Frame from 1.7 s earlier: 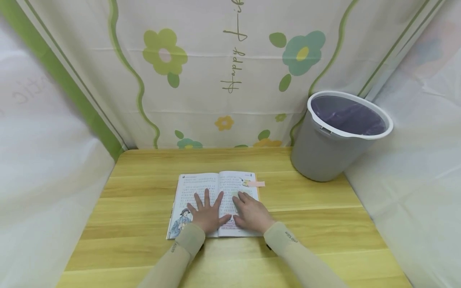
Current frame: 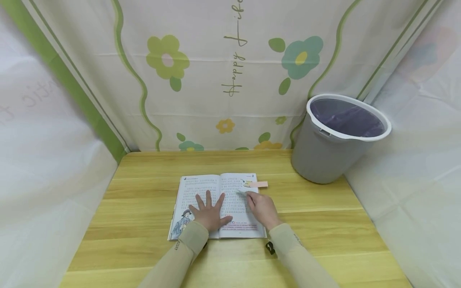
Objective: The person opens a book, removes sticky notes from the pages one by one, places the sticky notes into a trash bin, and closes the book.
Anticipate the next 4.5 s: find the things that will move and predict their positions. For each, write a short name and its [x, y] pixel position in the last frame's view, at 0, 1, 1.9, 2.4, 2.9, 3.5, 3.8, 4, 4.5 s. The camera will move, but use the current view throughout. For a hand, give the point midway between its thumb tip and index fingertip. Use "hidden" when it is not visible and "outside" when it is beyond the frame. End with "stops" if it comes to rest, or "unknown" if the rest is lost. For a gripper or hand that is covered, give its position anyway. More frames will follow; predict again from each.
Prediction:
pale green sticky note: [243, 194] [258, 188] [304, 173] [339, 148] [363, 114] [347, 117] hidden hidden hidden
right hand: [246, 196] [265, 190] [313, 176] [352, 150] [380, 116] [359, 113] [351, 121] [350, 121] [346, 113]

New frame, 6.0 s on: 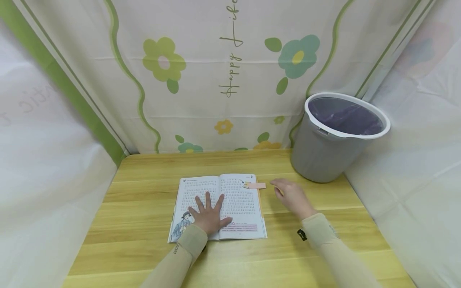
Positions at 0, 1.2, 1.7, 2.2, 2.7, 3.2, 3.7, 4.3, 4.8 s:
pink sticky note strip: [257, 186] [255, 185] [254, 186] [254, 187] [258, 182] [287, 162] [332, 130] [342, 117] hidden
right hand: [273, 187] [257, 189] [257, 188] [259, 187] [264, 182] [288, 163] [334, 128] [354, 120] [353, 122]

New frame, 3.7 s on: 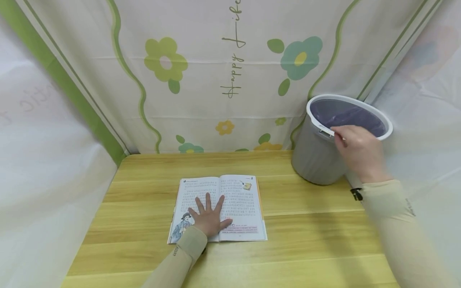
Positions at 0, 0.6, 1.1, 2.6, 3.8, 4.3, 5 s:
illustrated paperback book: [218, 208] [218, 208] [218, 208] [218, 208] [229, 205] [227, 205] [207, 206]
pink sticky note strip: [334, 132] [344, 119] hidden hidden hidden hidden hidden
right hand: [337, 131] [357, 122] [355, 125] [272, 200] [269, 203] [262, 199] [215, 208]

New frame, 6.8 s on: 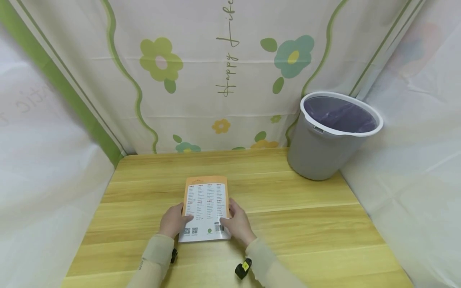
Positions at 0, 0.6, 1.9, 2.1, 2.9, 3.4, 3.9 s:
illustrated paperback book: [206, 208] [207, 207] [266, 182] [263, 188] [246, 202] [243, 203] hidden
left hand: [185, 212] [188, 213] [194, 208] [197, 204] [202, 206] [216, 209] unknown
right hand: [225, 211] [224, 217] [263, 195] [257, 202] [228, 227] [245, 214] unknown

